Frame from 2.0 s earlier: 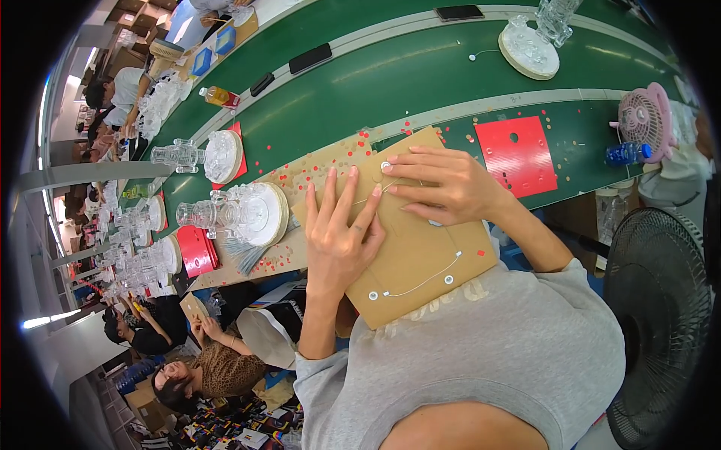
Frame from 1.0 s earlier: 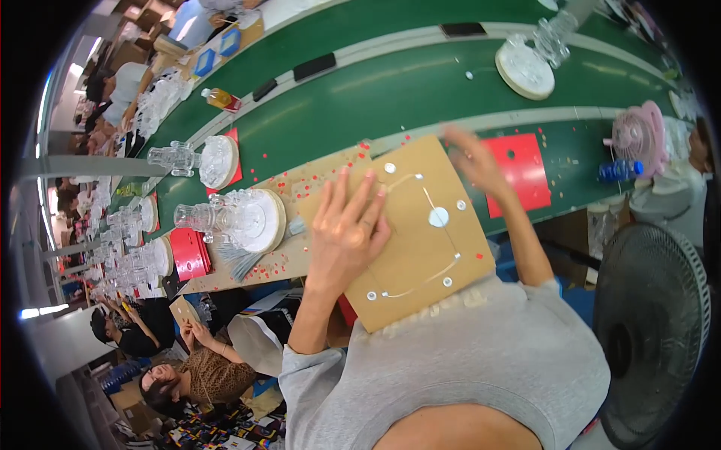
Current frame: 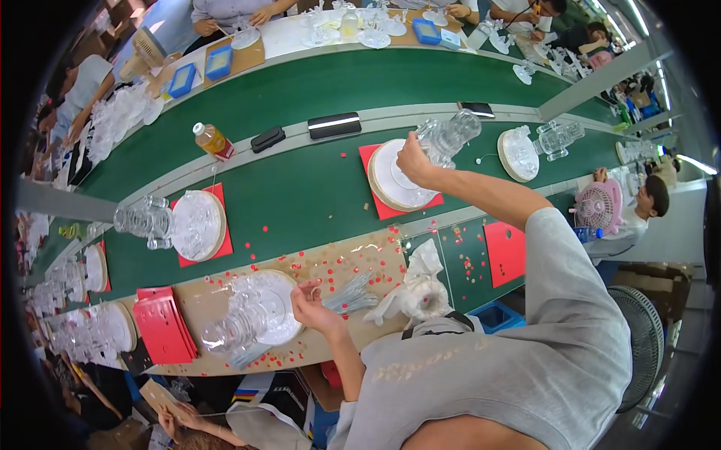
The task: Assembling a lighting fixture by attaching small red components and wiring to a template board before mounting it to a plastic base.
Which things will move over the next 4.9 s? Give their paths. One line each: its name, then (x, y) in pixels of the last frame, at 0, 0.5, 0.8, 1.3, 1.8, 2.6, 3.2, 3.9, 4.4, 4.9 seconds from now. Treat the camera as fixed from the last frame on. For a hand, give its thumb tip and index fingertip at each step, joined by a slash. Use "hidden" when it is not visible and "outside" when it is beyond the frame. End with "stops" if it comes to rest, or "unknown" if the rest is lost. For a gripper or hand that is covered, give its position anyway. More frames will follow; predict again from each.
clear ornament lamp with round white base: (524, 152) (524, 152) (524, 152) (523, 207) (298, 320) (433, 287) (456, 276) (434, 270) (417, 271) (430, 268)
left hand: (293, 288)/(305, 282) (291, 266)/(308, 272) (327, 250)/(339, 262) (416, 238)/(434, 238) (289, 354)/(293, 331) (428, 346)/(434, 323) (432, 323)/(428, 294) (395, 343)/(383, 327) (419, 344)/(419, 355) (430, 339)/(429, 354)
right hand: (408, 166)/(408, 161) (465, 158)/(469, 147) (551, 122)/(563, 114) (561, 212)/(572, 155) (464, 316)/(461, 294) (476, 358)/(486, 334) (466, 365)/(476, 341) (452, 355)/(450, 342) (451, 361)/(445, 356) (527, 282)/(525, 298)

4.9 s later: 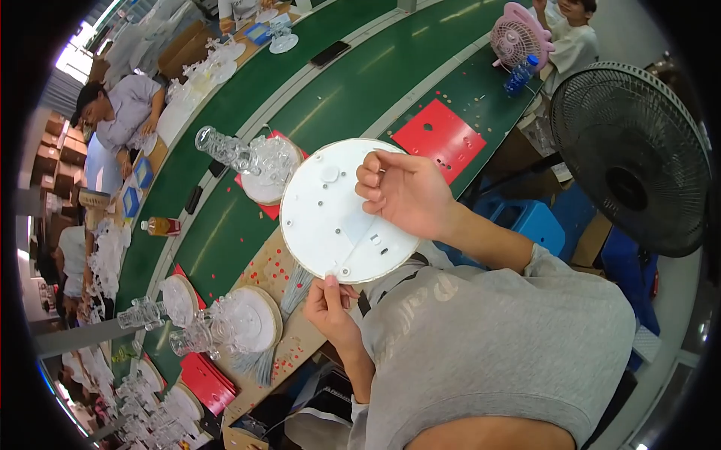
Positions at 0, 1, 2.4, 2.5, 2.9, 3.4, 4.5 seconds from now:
square red and brown punched board: (439, 139) (439, 139) (442, 123) (450, 106) (454, 107) (398, 86) (357, 219)
left hand: (325, 275)/(341, 292) (320, 275)/(336, 292) (311, 278)/(329, 295) (314, 274)/(332, 292) (316, 273)/(333, 289) (327, 269)/(341, 284) (328, 291)/(342, 291)
right hand: (377, 154)/(377, 171) (395, 99)/(404, 130) (440, 147)/(444, 139) (467, 123)/(469, 122) (474, 117)/(476, 116) (477, 128)/(458, 127) (425, 211)/(418, 170)

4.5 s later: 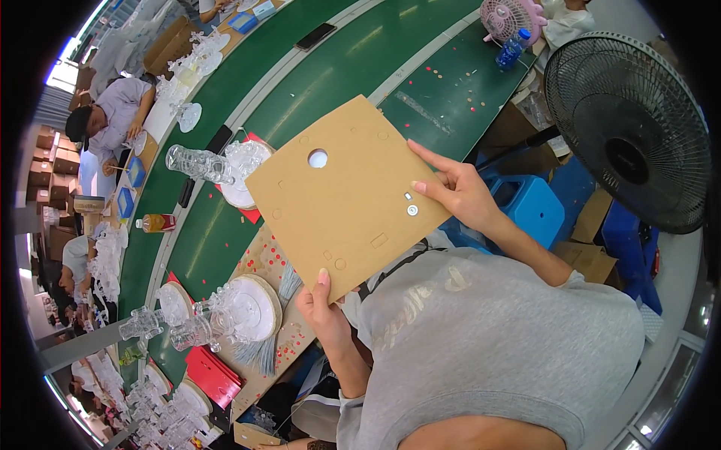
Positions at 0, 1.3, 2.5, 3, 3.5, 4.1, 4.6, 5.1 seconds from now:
square red and brown punched board: (347, 197) (363, 215) (371, 227) (366, 234) (369, 234) (362, 231) (367, 228) (371, 214)
left hand: (321, 273)/(336, 272) (318, 246)/(280, 217) (280, 226)/(264, 211) (281, 232)/(264, 221) (344, 233)/(314, 195) (333, 231)/(311, 195) (353, 279)/(327, 240) (383, 281)/(359, 235)
right hand: (418, 187)/(410, 145) (391, 189)/(369, 142) (393, 170)/(399, 164) (384, 185)/(383, 178) (388, 182)/(387, 177) (390, 182)/(373, 184) (399, 162)/(383, 159) (400, 154)/(384, 138)

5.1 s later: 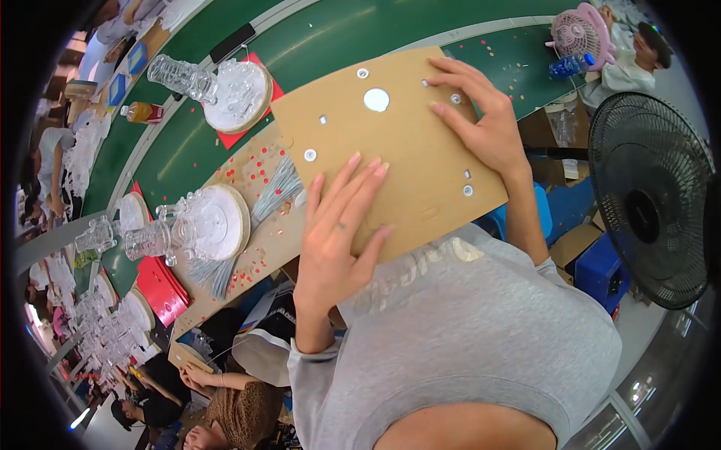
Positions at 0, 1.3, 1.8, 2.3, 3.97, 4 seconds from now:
square red and brown punched board: (391, 152) (383, 141) (374, 143) (372, 138) (384, 139) (382, 141)
left hand: (381, 228)/(376, 169) (336, 216)/(296, 161) (339, 217)/(304, 177) (348, 222)/(347, 205) (343, 235)/(317, 202) (341, 235)/(313, 202)
right hand: (442, 103)/(433, 80) (413, 99)/(409, 83) (402, 100)/(398, 84) (399, 94)/(396, 76) (407, 98)/(408, 71) (407, 99)/(408, 71)

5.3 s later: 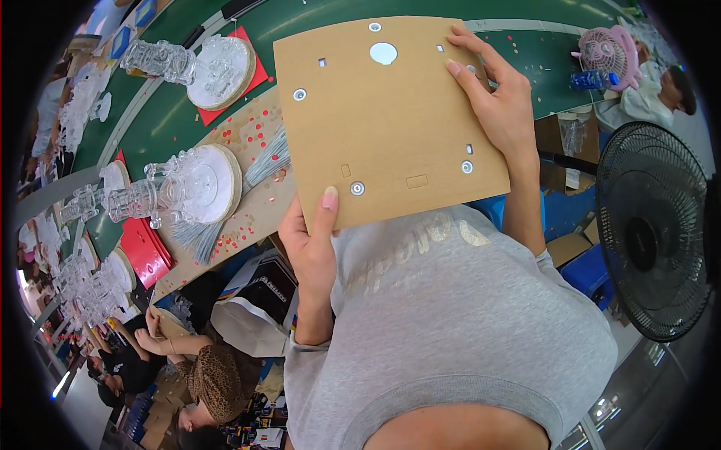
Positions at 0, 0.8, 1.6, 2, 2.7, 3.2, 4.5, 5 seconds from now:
square red and brown punched board: (392, 121) (390, 126) (396, 121) (392, 118) (401, 120) (392, 135) (377, 121) (392, 115)
left hand: (326, 195)/(332, 181) (331, 190)/(325, 162) (325, 175)/(314, 135) (360, 188)/(363, 136) (429, 205)/(435, 145) (462, 205)/(441, 150) (445, 197)/(436, 130) (433, 178)/(449, 121)
right hand: (455, 63)/(455, 37) (455, 69)/(454, 43) (439, 77)/(441, 48) (432, 75)/(431, 47) (430, 77)/(428, 47) (435, 40)/(417, 39) (378, 53)/(372, 56) (548, 9)/outside

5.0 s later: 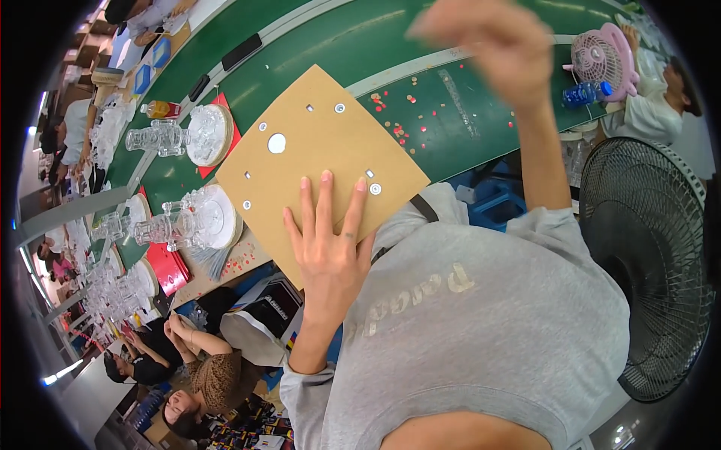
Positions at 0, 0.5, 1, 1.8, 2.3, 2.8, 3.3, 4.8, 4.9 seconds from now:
square red and brown punched board: (320, 180) (311, 181) (311, 179) (310, 177) (309, 177) (306, 176) (301, 170) (305, 172) (309, 178)
thin silver twist-tie wire: hidden (456, 83) (456, 71) (458, 73) (462, 80) (474, 92) (374, 97) (358, 109) (363, 118)
right hand: (439, 38)/(427, 26) (395, 165)/(378, 163) (395, 171)/(377, 169) (395, 171)/(381, 166) (396, 171)/(379, 165) (399, 170)/(387, 163) (384, 190)/(376, 169) (387, 190)/(371, 174) (391, 189)/(381, 176)

